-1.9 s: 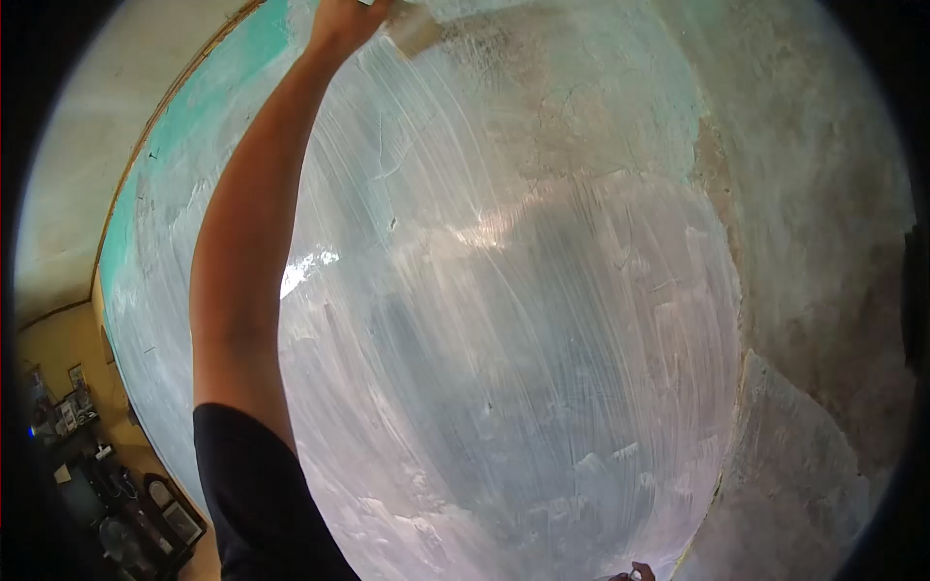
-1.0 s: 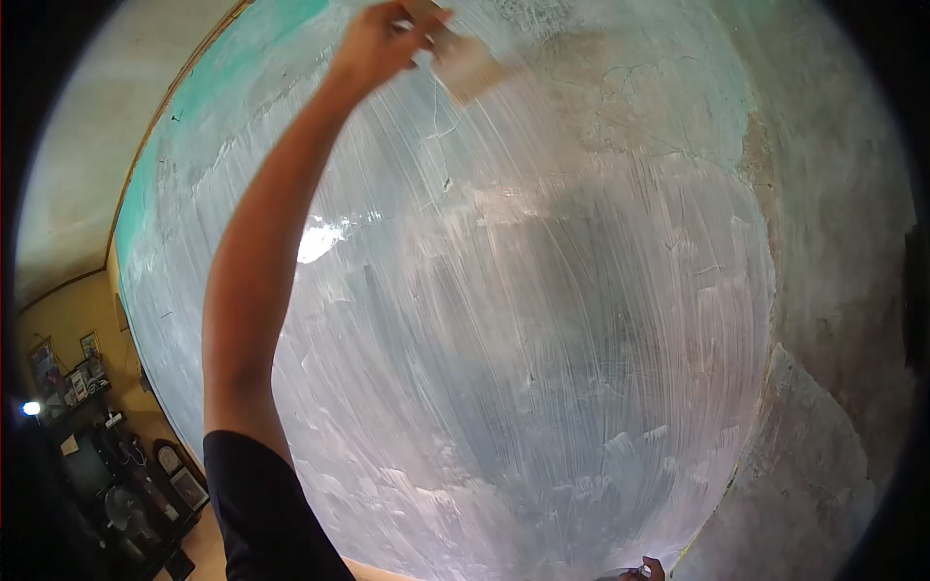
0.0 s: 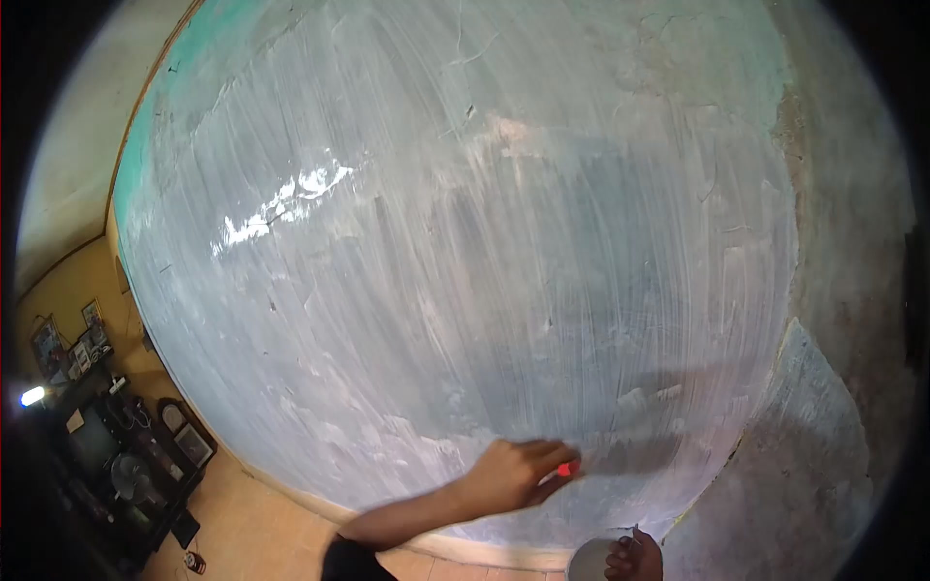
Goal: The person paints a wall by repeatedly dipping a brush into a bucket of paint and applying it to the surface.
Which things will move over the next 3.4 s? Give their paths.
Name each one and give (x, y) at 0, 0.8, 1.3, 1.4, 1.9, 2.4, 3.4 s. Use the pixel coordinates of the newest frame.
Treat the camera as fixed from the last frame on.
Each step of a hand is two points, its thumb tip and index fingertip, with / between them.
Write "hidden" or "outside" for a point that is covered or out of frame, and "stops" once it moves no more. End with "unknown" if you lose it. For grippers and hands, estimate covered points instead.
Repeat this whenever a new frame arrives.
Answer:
paintbrush with red-tipped handle: (564, 468) (526, 513) (532, 500) (536, 500) (545, 496) (546, 488) (569, 484)
small paint bucket with wire handle: (603, 566) (559, 529) (552, 522) (553, 520) (562, 514) (576, 512) (607, 521)
left hand: (574, 475)/(569, 463) (521, 490)/(517, 492) (543, 493)/(535, 491) (545, 495)/(537, 491) (553, 495)/(545, 491) (564, 488)/(556, 484) (575, 484)/(572, 472)
right hand: (637, 529)/(626, 541) (605, 477)/(578, 499) (599, 461)/(570, 485) (600, 459)/(572, 484) (607, 455)/(575, 475) (623, 453)/(597, 474) (651, 451)/(636, 470)

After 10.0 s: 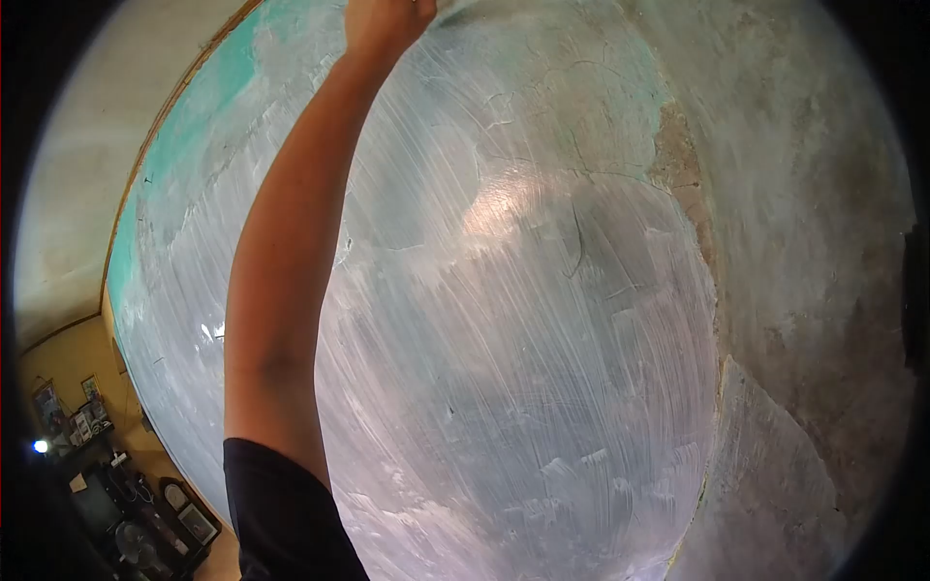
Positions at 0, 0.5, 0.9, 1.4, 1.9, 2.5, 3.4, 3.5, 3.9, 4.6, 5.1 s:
paintbrush with red-tipped handle: hidden hidden (441, 551) (430, 524) (500, 540) (517, 545) (517, 544) (514, 543) (513, 531) (535, 58) (536, 9)
small paint bucket with wire handle: hidden hidden outside outside (504, 575) (513, 573) (526, 572) (528, 572) outside outside (632, 569)

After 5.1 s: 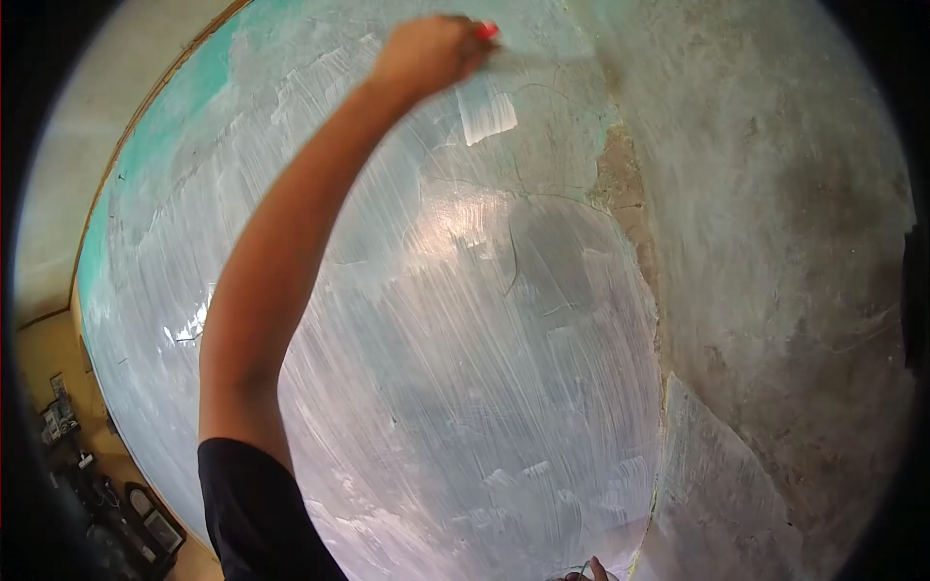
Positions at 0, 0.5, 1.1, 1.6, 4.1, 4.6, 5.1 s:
paintbrush with red-tipped handle: (484, 35) (468, 66) (494, 127) (430, 5) hidden hidden (553, 239)
small paint bucket with wire handle: (581, 578) hidden hidden hidden hidden hidden outside
left hand: (492, 49)/(472, 44) (477, 38)/(455, 44) (492, 133)/(492, 125) outside unknown
right hand: (589, 558)/(571, 579) (583, 573)/outside (581, 576)/outside (578, 575)/outside unknown

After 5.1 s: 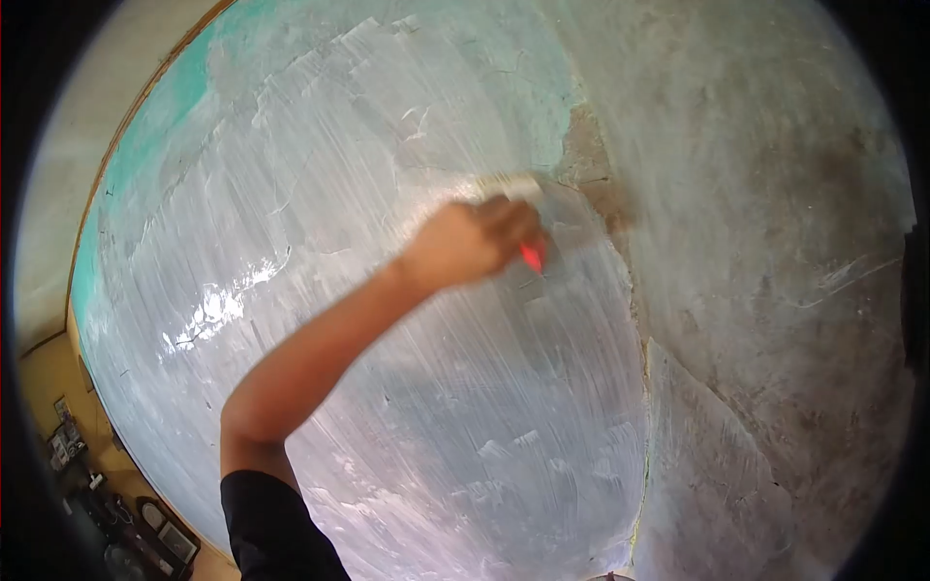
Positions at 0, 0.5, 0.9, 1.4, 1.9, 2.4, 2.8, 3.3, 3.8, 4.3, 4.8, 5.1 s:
paintbrush with red-tipped handle: (517, 215) (508, 509) (514, 558) (508, 532) (555, 544) (559, 544) (561, 544) (563, 539) (570, 527) (557, 527) (553, 445) (544, 161)
small paint bucket with wire handle: (610, 578) (596, 579) outside (566, 557) (561, 555) (564, 551) (566, 551) (571, 546) (580, 545) (584, 539) (607, 543) (604, 552)
left hand: (530, 261)/(526, 250) (498, 486)/(498, 496) (496, 536)/(505, 547) (486, 522)/(495, 527) (563, 533)/(556, 541) (568, 536)/(557, 541) (569, 538)/(558, 541) (572, 532)/(561, 537) (575, 531)/(568, 529) (558, 538)/(559, 527) (551, 460)/(551, 445) (540, 170)/(544, 159)
right hand: (603, 578)/outside (609, 562)/outside (611, 552)/(586, 568) (611, 518)/(581, 534) (606, 506)/(576, 525) (609, 504)/(575, 522) (609, 504)/(578, 522) (611, 499)/(584, 518) (626, 492)/(604, 511) (624, 482)/(605, 502) (644, 480)/(625, 502) (638, 494)/(619, 513)

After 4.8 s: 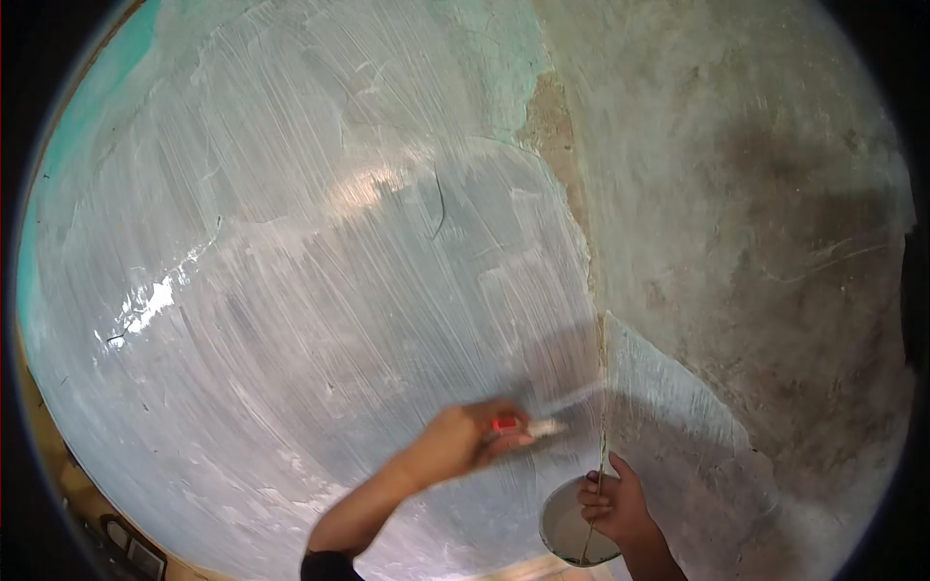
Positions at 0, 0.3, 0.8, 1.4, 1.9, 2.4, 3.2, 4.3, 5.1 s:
paintbrush with red-tipped handle: (523, 427) (525, 116) (510, 31) (556, 97) outside (509, 28) outside (597, 188) (601, 245)
small paint bucket with wire handle: (584, 521) (581, 531) (587, 512) (597, 500) hidden hidden hidden (609, 531) (601, 544)
left hand: (523, 443)/(521, 426) (522, 125)/(524, 114) (534, 8)/outside (547, 97)/(548, 88) outside (503, 34)/(506, 28) outside (595, 202)/(608, 193) (600, 271)/(621, 261)
right hand: (612, 455)/(597, 478) (607, 469)/(591, 490) (605, 467)/(593, 492) (604, 473)/(594, 497) (594, 484)/(588, 508) (589, 490)/(585, 509) (592, 485)/(587, 507) (601, 512)/(592, 533) (597, 520)/(590, 542)

